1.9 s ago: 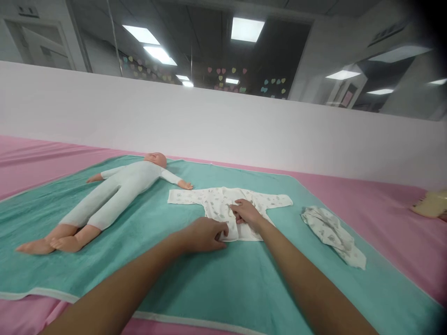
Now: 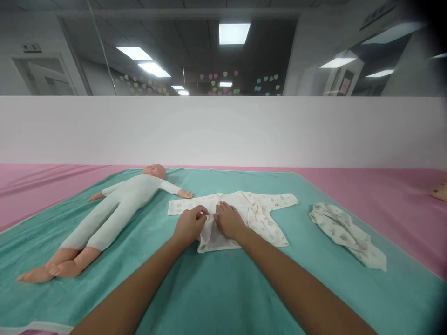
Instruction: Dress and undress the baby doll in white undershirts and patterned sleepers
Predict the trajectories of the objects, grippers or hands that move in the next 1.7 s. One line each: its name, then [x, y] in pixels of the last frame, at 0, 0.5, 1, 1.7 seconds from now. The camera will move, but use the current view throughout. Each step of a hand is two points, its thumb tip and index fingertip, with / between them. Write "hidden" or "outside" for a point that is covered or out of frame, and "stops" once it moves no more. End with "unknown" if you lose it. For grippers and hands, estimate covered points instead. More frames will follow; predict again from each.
left hand: [204, 217]/[209, 218] [205, 216]/[210, 219] [225, 239]/[214, 248] [256, 197]/[255, 197]
right hand: [215, 212]/[215, 204] [253, 236]/[256, 231] [258, 237]/[262, 240] [277, 220]/[277, 219]

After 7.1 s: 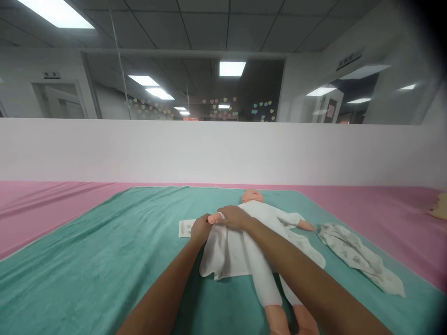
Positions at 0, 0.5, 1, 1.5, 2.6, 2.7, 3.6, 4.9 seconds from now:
baby doll with white cloth body: [269, 228] [269, 236] [271, 232] [274, 236] [264, 233] [264, 233] [249, 239] [247, 240]
white patterned baby shirt: [229, 248] [233, 247] [235, 247] [242, 246] [241, 238] [241, 238] [248, 224] [252, 236]
left hand: [211, 221]/[213, 223] [214, 222]/[211, 227] [212, 218]/[208, 223] [223, 213]/[218, 218] [235, 222]/[235, 223] [235, 221]/[235, 221] [233, 202]/[232, 204] [244, 230]/[228, 235]

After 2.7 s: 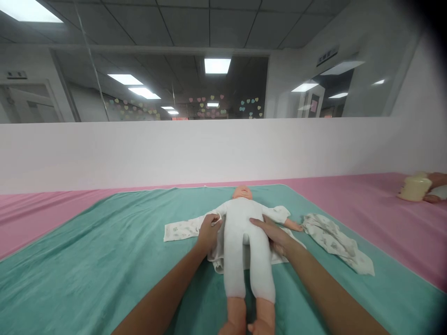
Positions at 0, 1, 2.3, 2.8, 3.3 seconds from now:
baby doll with white cloth body: [245, 230] [228, 238] [228, 238] [229, 239] [236, 253]
white patterned baby shirt: [219, 238] [207, 226] [212, 237] [214, 237] [225, 226]
left hand: [219, 220]/[220, 221] [213, 202]/[213, 204] [224, 229]/[209, 235] [224, 235]/[212, 245] [249, 228]/[245, 240]
right hand: [254, 220]/[252, 216] [237, 232]/[236, 219] stops

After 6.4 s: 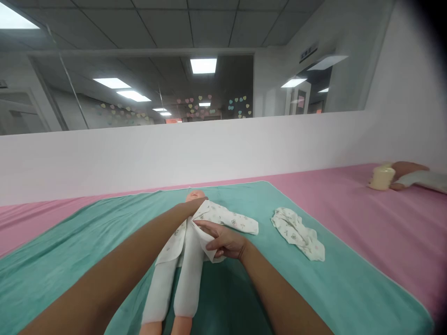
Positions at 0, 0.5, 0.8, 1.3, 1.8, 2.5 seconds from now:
white patterned baby shirt: [201, 221] [198, 227] [198, 229] [197, 231] [192, 228] [189, 226]
right hand: [209, 251]/[194, 222] [199, 262]/[187, 233] [203, 239]/[193, 226] [219, 222]/[220, 230] [209, 224]/[208, 229] [209, 219]/[208, 210]

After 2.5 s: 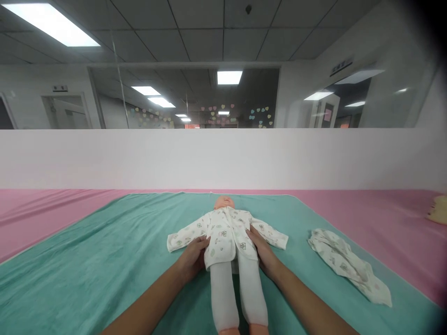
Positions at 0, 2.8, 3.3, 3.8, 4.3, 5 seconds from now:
baby doll with white cloth body: [232, 255] [229, 268] [229, 268] [229, 268] hidden hidden
white patterned baby shirt: [228, 234] [232, 244] stops
white patterned baby pants: [347, 263] [347, 263] [341, 250] outside hidden hidden
right hand: [249, 230]/[244, 219] outside/[406, 327] [352, 267]/[347, 264] outside unknown

